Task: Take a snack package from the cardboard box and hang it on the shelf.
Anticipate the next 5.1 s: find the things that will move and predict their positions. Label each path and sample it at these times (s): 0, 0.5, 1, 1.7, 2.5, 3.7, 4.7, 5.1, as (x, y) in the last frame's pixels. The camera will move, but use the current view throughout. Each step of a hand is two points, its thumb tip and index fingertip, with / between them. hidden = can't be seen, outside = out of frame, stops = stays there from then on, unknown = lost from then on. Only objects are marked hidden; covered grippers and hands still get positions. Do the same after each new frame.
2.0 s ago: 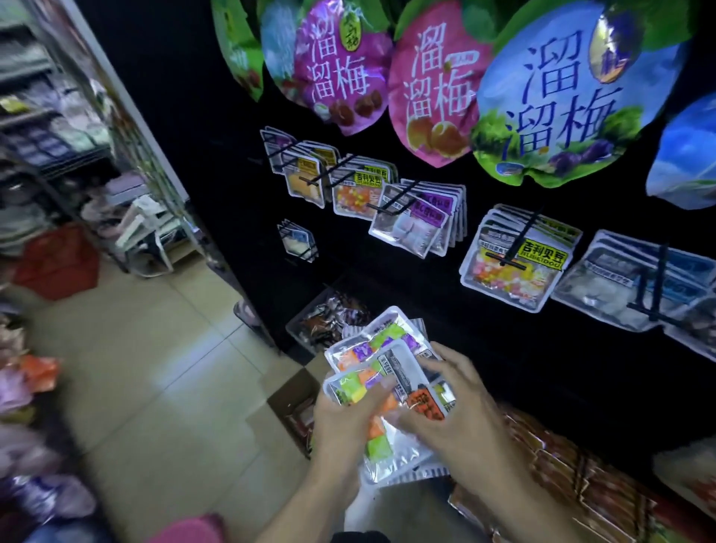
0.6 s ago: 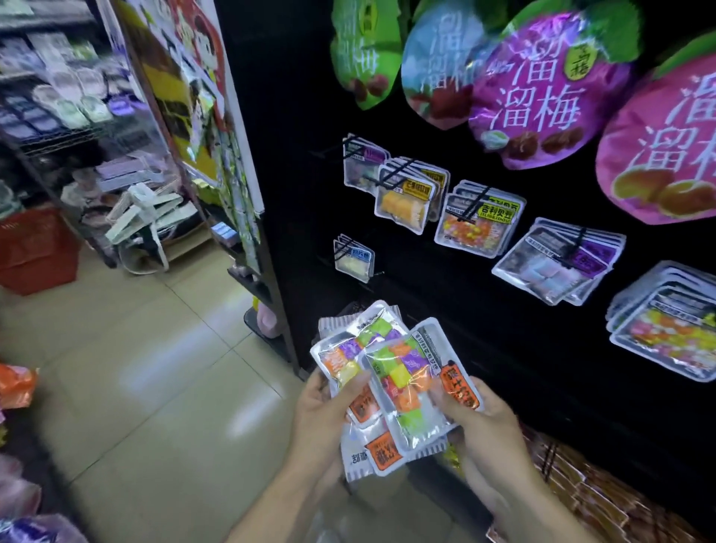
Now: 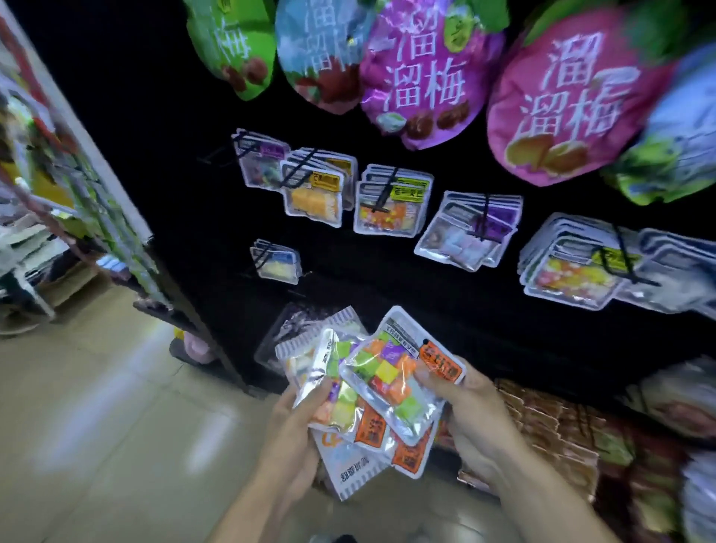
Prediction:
orange-label cube candy pack: (401, 373) (655, 459) outside (534, 416) (423, 313) (327, 308) (311, 301) (307, 303)
orange-label cube candy pack: (336, 386) (563, 437) (632, 468) (427, 485) (311, 383) (235, 342) (224, 331) (233, 330)
orange-label cube candy pack: (397, 448) (637, 538) (712, 509) (487, 474) (369, 384) (286, 341) (272, 335) (283, 332)
fried-egg gummy bag: (341, 448) (550, 509) (636, 537) outside (321, 444) (238, 392) (220, 379) (232, 377)
left hand: (337, 391)/(341, 377) (572, 456)/(561, 423) (635, 481)/(614, 448) (431, 499)/(406, 475) (309, 393)/(299, 373) (227, 346)/(225, 339) (217, 333)/(221, 329) (227, 331)/(227, 328)
right hand: (414, 373)/(416, 359) (696, 467)/(683, 457) outside (549, 398)/(540, 389) (435, 291)/(431, 288) (338, 298)/(330, 297) (322, 286)/(319, 287) (318, 292)/(313, 288)

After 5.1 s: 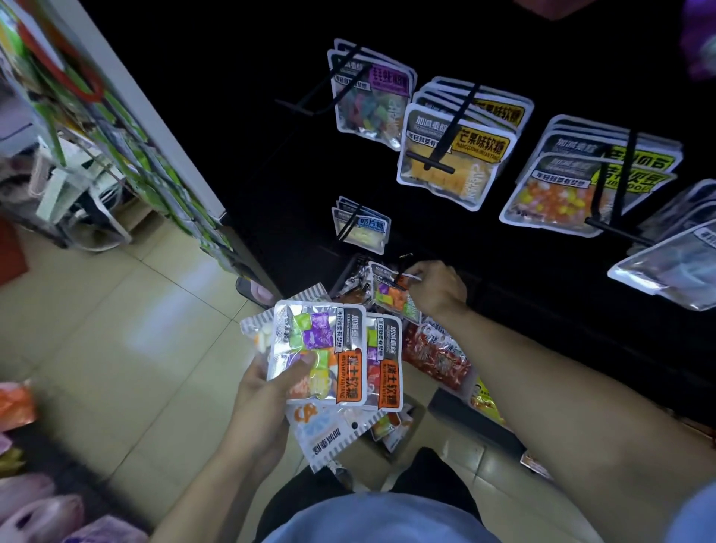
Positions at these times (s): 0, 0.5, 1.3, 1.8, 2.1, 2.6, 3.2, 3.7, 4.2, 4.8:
orange-label cube candy pack: (393, 291) (396, 287) (424, 238) (427, 243) stops
orange-label cube candy pack: (319, 353) (347, 353) (336, 367) (346, 339) (367, 343) (416, 338) (448, 298) (403, 292) stops
orange-label cube candy pack: (383, 362) (411, 357) (400, 365) (408, 338) (388, 349) (355, 367) (329, 352) (345, 353) (358, 346) (359, 341)
fried-egg gummy bag: (321, 421) (359, 421) (355, 435) (353, 406) (358, 414) (334, 377) (312, 397) (326, 405) (338, 397) (337, 389)
left hand: (314, 361)/(310, 344) (347, 360)/(336, 346) (337, 378)/(329, 365) (342, 351)/(336, 336) (365, 362)/(350, 332) (341, 344)/(334, 323) (293, 353)/(290, 345) (306, 353)/(303, 345) (323, 345)/(317, 337) (326, 338)/(321, 330)
right hand: (410, 282)/(403, 275) (417, 275)/(409, 273) (447, 245)/(439, 229) (402, 339)/(418, 322) (370, 346)/(400, 324) (445, 321)/(427, 325) (465, 282)/(456, 274) (415, 277)/(406, 281) (419, 276)/(411, 275) (422, 278)/(415, 275)

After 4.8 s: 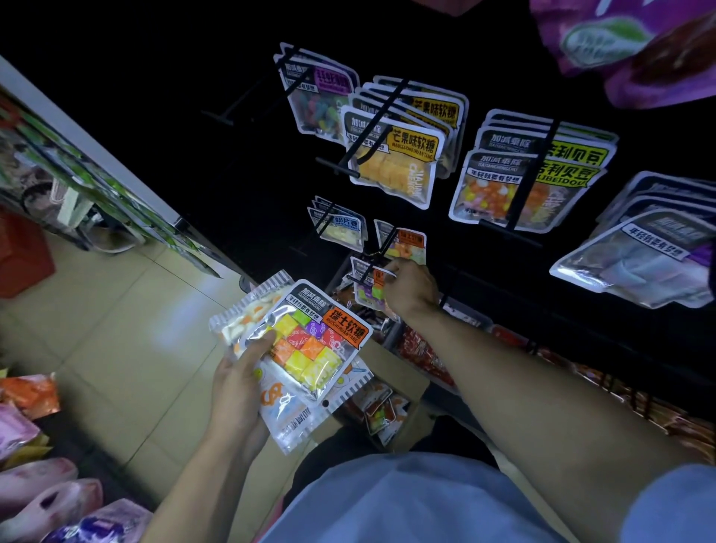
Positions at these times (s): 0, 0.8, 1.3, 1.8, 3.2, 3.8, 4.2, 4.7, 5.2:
orange-label cube candy pack: (374, 287) (392, 244) stops
orange-label cube candy pack: (312, 340) (328, 340) (429, 281) (378, 300) (371, 291) (382, 277) (388, 254) stops
fried-egg gummy bag: (288, 386) (298, 375) (267, 375) (262, 402) (290, 396) (293, 396) (314, 390) (381, 364) (409, 398)
left hand: (275, 337)/(277, 329) (293, 338)/(285, 326) (249, 349)/(247, 340) (245, 375)/(246, 365) (279, 368)/(276, 361) (282, 368)/(283, 361) (298, 364)/(299, 359) (368, 347)/(389, 359) (412, 388)/(407, 380)
right hand: (391, 277)/(385, 273) (344, 324)/(354, 333) (444, 268)/(441, 281) (380, 282)/(387, 283) (386, 279)/(387, 286) (391, 270)/(396, 269) (424, 259)/(418, 246) (378, 391)/(386, 381) (424, 377)/(426, 377)

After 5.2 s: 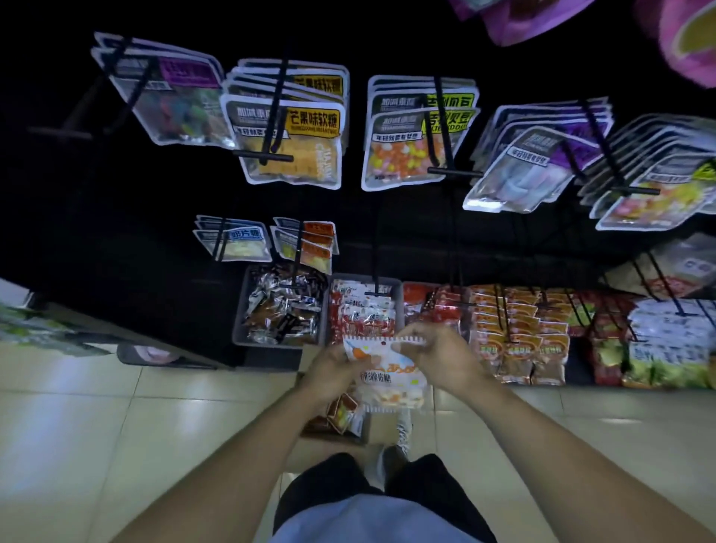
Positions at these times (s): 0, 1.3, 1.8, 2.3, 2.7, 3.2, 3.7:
fried-egg gummy bag: (385, 372) (374, 307) (374, 263) (374, 237) stops
left hand: (385, 361)/(374, 358) (358, 290)/(348, 301) (349, 254)/(357, 258) (340, 298)/(343, 281) (318, 427)/(314, 416) (350, 437)/(305, 429) (355, 436)/(309, 429)
right hand: (392, 346)/(393, 344) (389, 271)/(391, 273) (394, 231)/(392, 236) (417, 218)/(414, 203) (364, 404)/(353, 403) (351, 429)/(326, 405) (329, 409)/(315, 399)

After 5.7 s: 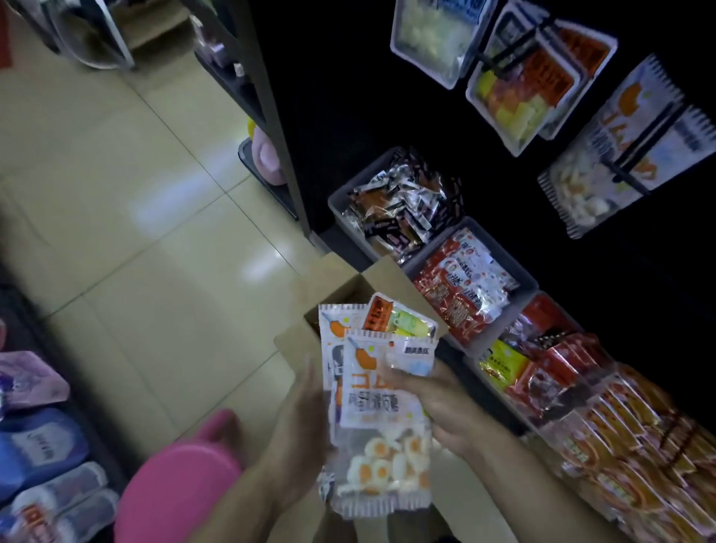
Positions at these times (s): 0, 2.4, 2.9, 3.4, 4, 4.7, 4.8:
fried-egg gummy bag: (384, 423) hidden hidden outside (467, 306) (449, 293) (457, 293)
bunch of egg gummy and candy packs: (358, 327) hidden hidden (609, 403) (387, 420) (398, 421) (409, 422)

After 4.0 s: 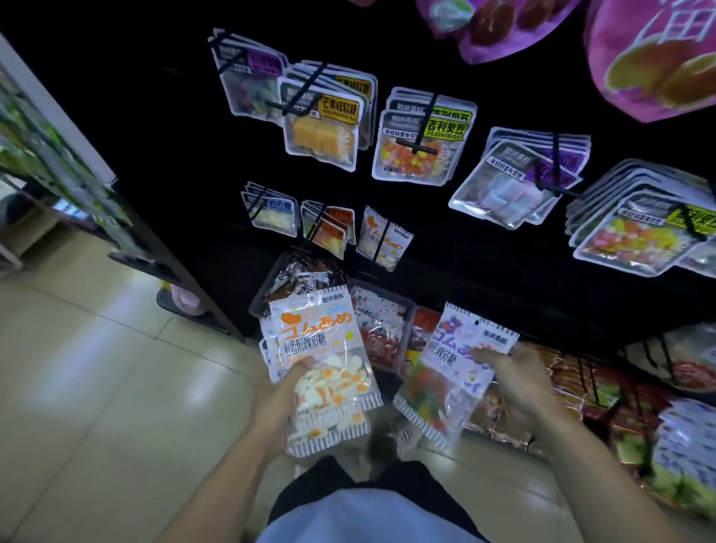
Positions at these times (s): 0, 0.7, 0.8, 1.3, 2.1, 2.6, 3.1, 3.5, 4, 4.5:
purple gummy bear bag: (455, 373) (445, 316) (442, 318) (442, 323) (443, 322) (452, 263) (457, 258) stops
fried-egg gummy bag: (326, 356) (321, 353) (324, 351) (335, 355) (335, 349) (336, 363) (361, 360) (412, 336) (409, 290) (378, 305)
bunch of egg gummy and candy packs: (313, 414) (320, 414) (325, 412) (339, 426) (338, 420) (339, 436) (321, 382) (330, 386) (310, 352) (298, 358)
left hand: (316, 364)/(311, 364) (310, 361)/(313, 360) (314, 357)/(319, 357) (325, 361)/(325, 361) (327, 354)/(324, 354) (325, 367)/(323, 360) (352, 367)/(347, 361) (335, 368)/(332, 369) (310, 335)/(298, 330) (296, 342)/(286, 338)
right hand: (467, 351)/(469, 348) (456, 293)/(462, 307) (457, 294)/(469, 298) (456, 303)/(463, 308) (452, 302)/(451, 313) (465, 259)/(465, 259) (375, 348)/(384, 348) (419, 328)/(431, 299) (419, 259)/(428, 271) (381, 278)/(388, 289)

